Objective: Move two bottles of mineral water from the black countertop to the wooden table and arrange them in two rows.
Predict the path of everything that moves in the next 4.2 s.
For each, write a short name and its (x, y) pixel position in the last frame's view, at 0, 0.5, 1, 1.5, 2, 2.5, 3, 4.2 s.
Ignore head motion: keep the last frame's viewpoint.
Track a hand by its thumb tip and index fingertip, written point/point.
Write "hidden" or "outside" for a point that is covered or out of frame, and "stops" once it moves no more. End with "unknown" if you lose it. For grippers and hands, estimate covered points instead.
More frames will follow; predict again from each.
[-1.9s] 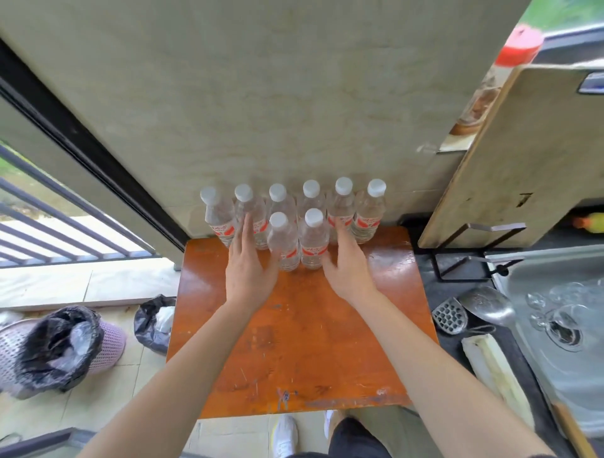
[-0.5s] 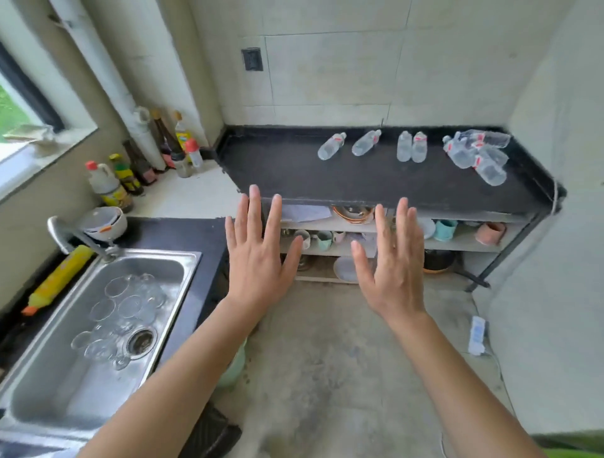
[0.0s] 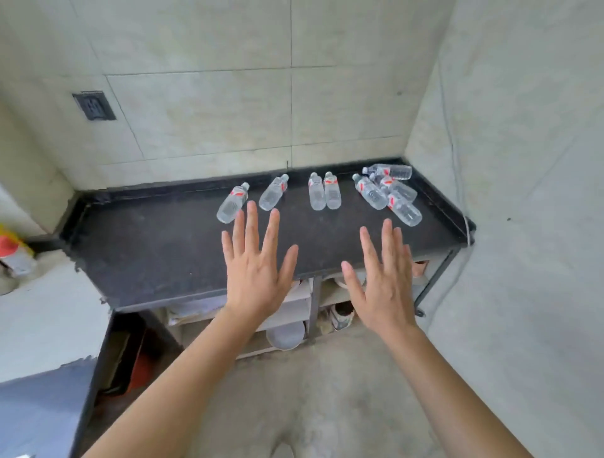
clear water bottle with red label: (316, 192) (316, 192) (316, 192) (316, 192) (314, 191) (303, 219) (299, 221) (155, 361)
clear water bottle with red label: (332, 191) (332, 191) (332, 191) (332, 186) (343, 199) (343, 206) (341, 221) (187, 238)
left hand: (291, 247)/(272, 216) (326, 184)/(313, 169) (318, 179)/(303, 172) (311, 188)/(298, 183) (321, 188)/(308, 180) (309, 216)/(296, 208) (308, 214)/(290, 212) (192, 311)/(159, 359)
right hand: (347, 263)/(366, 229) (361, 196)/(375, 180) (346, 177)/(352, 168) (324, 188)/(330, 178) (338, 204)/(345, 192) (337, 211)/(343, 200) (333, 212)/(349, 208) (208, 258)/(185, 226)

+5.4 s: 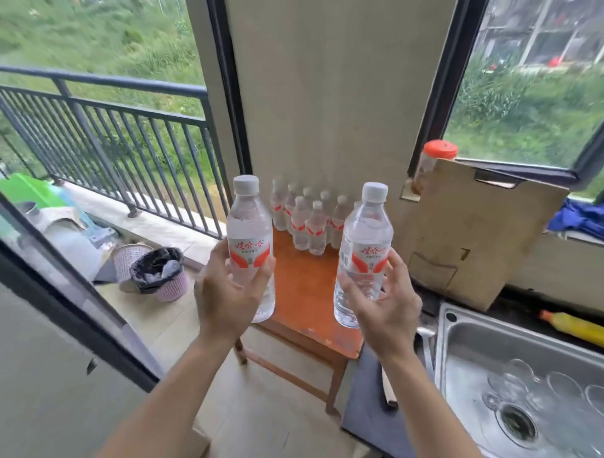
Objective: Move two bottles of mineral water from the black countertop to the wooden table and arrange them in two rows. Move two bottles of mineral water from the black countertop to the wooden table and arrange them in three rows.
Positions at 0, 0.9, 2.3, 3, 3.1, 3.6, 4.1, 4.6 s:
clear water bottle with red label: (250, 249) (263, 184) (281, 194) (269, 194) (269, 194) hidden hidden hidden
clear water bottle with red label: (362, 256) (319, 207) (330, 223) (324, 226) (324, 226) hidden hidden hidden
left hand: (273, 258)/(244, 240) (276, 200)/(268, 193) (288, 213)/(278, 192) (347, 291)/(369, 264) (376, 325)/(404, 293) unknown
right hand: (341, 274)/(374, 246) (311, 221)/(324, 214) (317, 241)/(346, 229) (373, 340)/(426, 357) (407, 399)/(479, 444) unknown

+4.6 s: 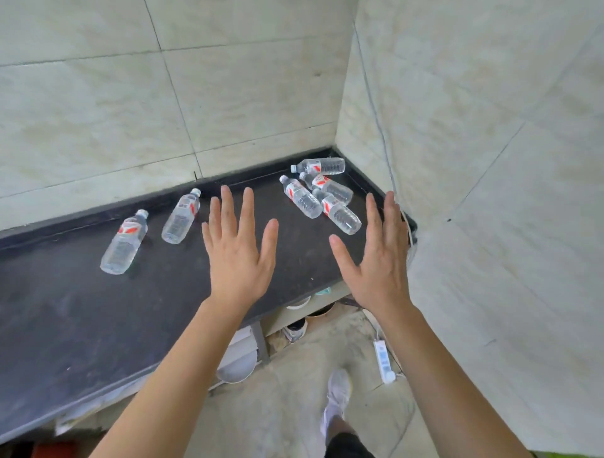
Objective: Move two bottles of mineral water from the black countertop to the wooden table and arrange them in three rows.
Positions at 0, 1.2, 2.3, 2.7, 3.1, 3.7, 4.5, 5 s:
clear water bottle with red label: (301, 196) (299, 193) (233, 238) (229, 238) (212, 235) (204, 218) outside hidden
clear water bottle with red label: (338, 212) (323, 202) (283, 222) (285, 228) (283, 228) (270, 219) outside hidden
left hand: (270, 222)/(245, 192) (306, 199)/(288, 188) (245, 252)/(219, 244) (248, 252)/(213, 247) (219, 250)/(199, 239) (216, 231)/(183, 221) outside unknown
right hand: (336, 235)/(373, 195) (322, 213)/(332, 201) (292, 257)/(286, 235) (287, 252)/(296, 226) (277, 242)/(291, 221) (262, 228)/(273, 211) outside unknown

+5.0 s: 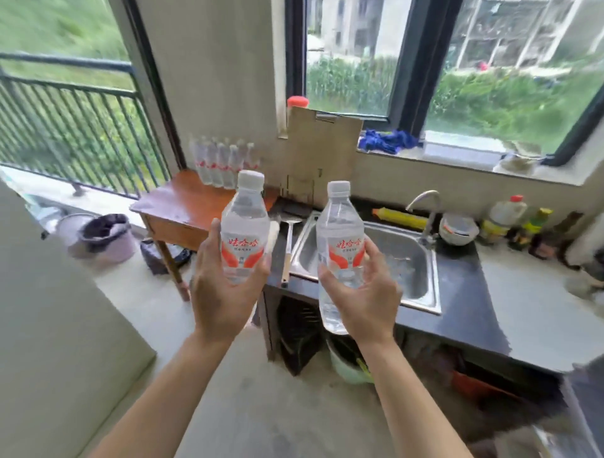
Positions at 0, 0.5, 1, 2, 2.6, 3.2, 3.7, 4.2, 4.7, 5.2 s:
clear water bottle with red label: (243, 242) (211, 148) (188, 123) (182, 145) (186, 152) (182, 142) hidden hidden hidden hidden
clear water bottle with red label: (340, 256) (258, 152) (228, 130) (231, 153) (237, 156) (238, 160) hidden hidden hidden hidden
left hand: (265, 253)/(221, 221) (228, 153)/(205, 143) (200, 130)/(182, 122) (190, 158)/(182, 153) (184, 170)/(186, 159) (224, 169)/(226, 163) (333, 231)/(350, 212) outside outside outside
right hand: (320, 263)/(353, 233) (249, 168)/(269, 151) (226, 144)/(244, 137) (234, 168)/(250, 167) (236, 174)/(256, 168) (255, 186)/(275, 184) (353, 292)/(394, 307) outside unknown

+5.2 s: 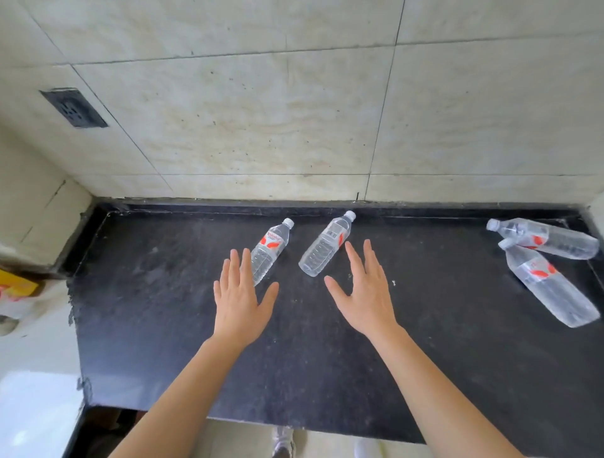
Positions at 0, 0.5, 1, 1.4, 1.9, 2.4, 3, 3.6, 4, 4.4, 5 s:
clear water bottle with red label: (267, 251) (271, 241) (261, 260) (254, 312) (239, 311) (239, 311) (244, 313) (206, 324) outside hidden hidden
clear water bottle with red label: (327, 245) (325, 239) (325, 261) (316, 302) (335, 302) (324, 314) (331, 321) (314, 301) outside hidden hidden
left hand: (273, 282)/(242, 249) (279, 267)/(263, 240) (264, 280)/(247, 266) (257, 328)/(243, 320) (247, 307)/(228, 305) (250, 312)/(227, 307) (253, 313)/(232, 309) (224, 320)/(193, 317) outside unknown
right hand: (328, 275)/(350, 238) (302, 247)/(327, 234) (310, 277)/(331, 257) (304, 324)/(323, 297) (326, 307)/(354, 292) (307, 311)/(337, 291) (303, 323)/(345, 294) (295, 321)/(311, 265) outside/(97, 430) unknown

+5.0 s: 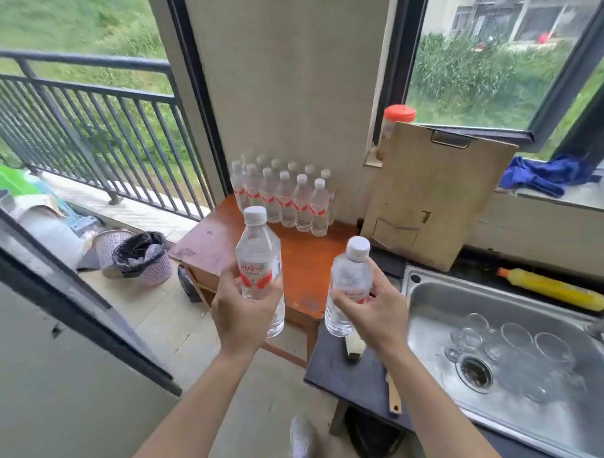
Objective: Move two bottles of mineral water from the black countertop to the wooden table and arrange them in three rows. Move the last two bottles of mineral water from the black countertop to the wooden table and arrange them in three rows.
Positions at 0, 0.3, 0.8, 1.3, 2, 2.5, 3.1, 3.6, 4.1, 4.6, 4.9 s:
clear water bottle with red label: (260, 271) (247, 206) (232, 186) (241, 202) (252, 208) (259, 201) (258, 201) (258, 201) hidden hidden hidden
clear water bottle with red label: (347, 286) (310, 216) (279, 195) (273, 207) (278, 215) (277, 206) (274, 205) (274, 205) hidden hidden hidden
left hand: (282, 278)/(249, 262) (262, 214)/(238, 201) (242, 193)/(229, 180) (245, 206)/(237, 199) (251, 217)/(254, 192) (256, 208)/(257, 188) (244, 173)/(245, 158) (308, 203)/(327, 183) outside unknown
right hand: (332, 292)/(349, 256) (296, 215)/(317, 195) (268, 195)/(285, 179) (261, 209)/(278, 194) (270, 222)/(290, 200) (277, 214)/(285, 191) (281, 187)/(305, 178) (338, 246)/(380, 246) unknown

